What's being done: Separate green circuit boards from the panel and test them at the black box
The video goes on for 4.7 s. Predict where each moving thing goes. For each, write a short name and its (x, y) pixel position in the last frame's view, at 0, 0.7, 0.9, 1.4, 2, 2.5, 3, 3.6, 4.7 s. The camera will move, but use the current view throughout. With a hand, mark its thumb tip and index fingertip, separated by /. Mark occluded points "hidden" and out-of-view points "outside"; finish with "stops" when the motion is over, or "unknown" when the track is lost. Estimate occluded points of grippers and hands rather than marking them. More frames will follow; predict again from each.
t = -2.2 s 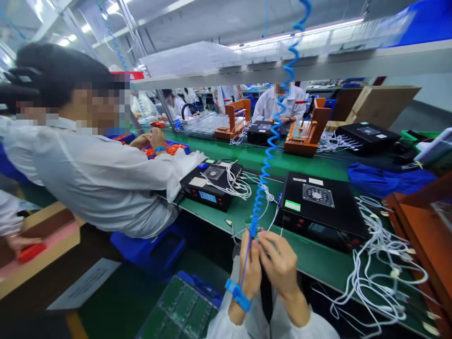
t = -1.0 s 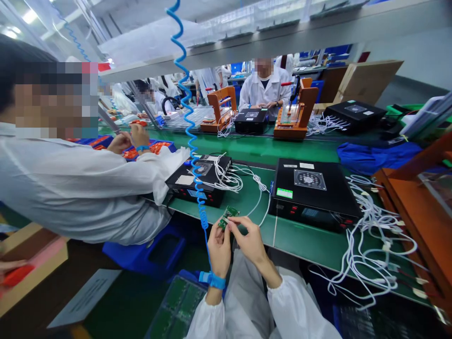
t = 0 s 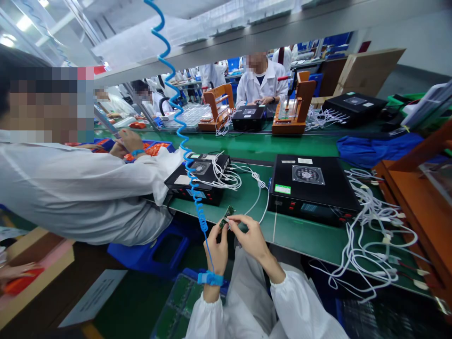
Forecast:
white test cable: (264, 216) (264, 216) (264, 216) (264, 216) (261, 220) (262, 218) (263, 217) (264, 216) (250, 235)

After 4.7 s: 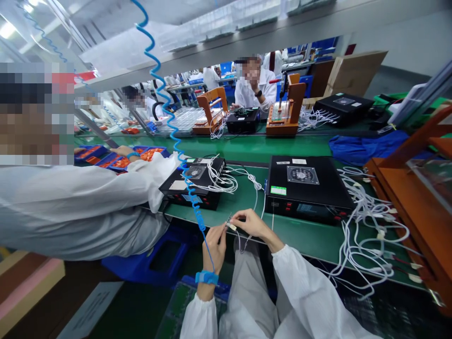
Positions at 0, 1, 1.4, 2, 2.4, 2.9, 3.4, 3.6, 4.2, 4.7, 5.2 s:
small green circuit board: (229, 221) (218, 214) stops
white test cable: (249, 238) (245, 229) stops
left hand: (226, 230)/(231, 224) (205, 219)/(204, 203) (215, 211)/(207, 198) (301, 222)/(303, 221) (301, 222)/(302, 225) stops
right hand: (230, 220)/(229, 223) (246, 225)/(242, 224) (272, 253)/(266, 247) (297, 225)/(295, 228) (298, 224)/(294, 231) outside outside outside outside outside outside

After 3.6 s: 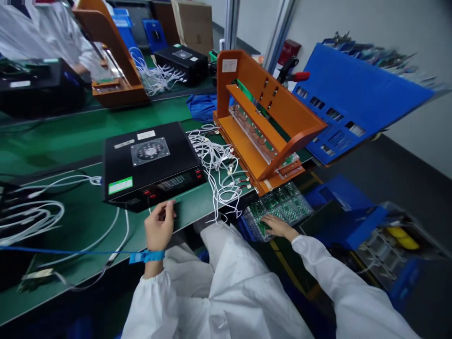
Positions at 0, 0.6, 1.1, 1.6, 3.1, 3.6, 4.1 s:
left hand: (173, 203)/(176, 202) (172, 203)/(176, 202) (172, 203)/(176, 202) (172, 203)/(176, 202) (170, 201)/(179, 202) (164, 199)/(174, 201) (161, 200)/(169, 200)
right hand: (269, 232)/(260, 222) (269, 231)/(262, 220) (272, 230)/(262, 221) (272, 231)/(260, 221) (212, 243)/(200, 241) unknown

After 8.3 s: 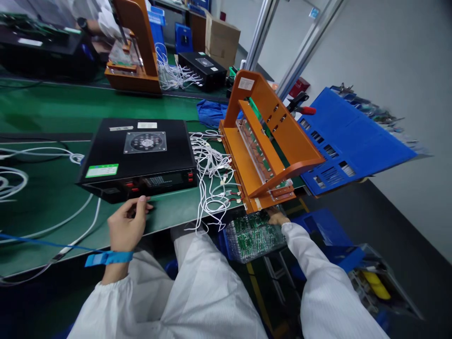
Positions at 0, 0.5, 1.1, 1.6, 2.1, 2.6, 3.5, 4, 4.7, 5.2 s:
green circuit board: hidden hidden (95, 154) (104, 153) (112, 152) (114, 156) stops
green circuit board: hidden hidden outside (13, 144) (31, 142) (49, 142) (112, 150) (88, 153) stops
left hand: (146, 198)/(150, 200) (145, 198)/(150, 200) (140, 197)/(150, 202) (137, 197)/(150, 201) (136, 197)/(149, 201) (136, 197)/(149, 201) (137, 196)/(150, 200) (136, 196)/(149, 201) (135, 195)/(150, 200) (131, 196)/(149, 199)
right hand: (268, 223)/(263, 210) (270, 222)/(271, 213) (97, 169)/(110, 150) unknown

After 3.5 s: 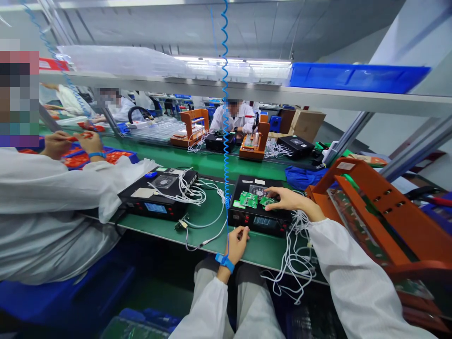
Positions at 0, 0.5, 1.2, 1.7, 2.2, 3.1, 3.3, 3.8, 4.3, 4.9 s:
right hand: (266, 208)/(263, 192) (252, 207)/(250, 190) (242, 202)/(240, 191) (248, 220)/(245, 215) (238, 231)/(237, 245) (240, 232)/(241, 246) stops

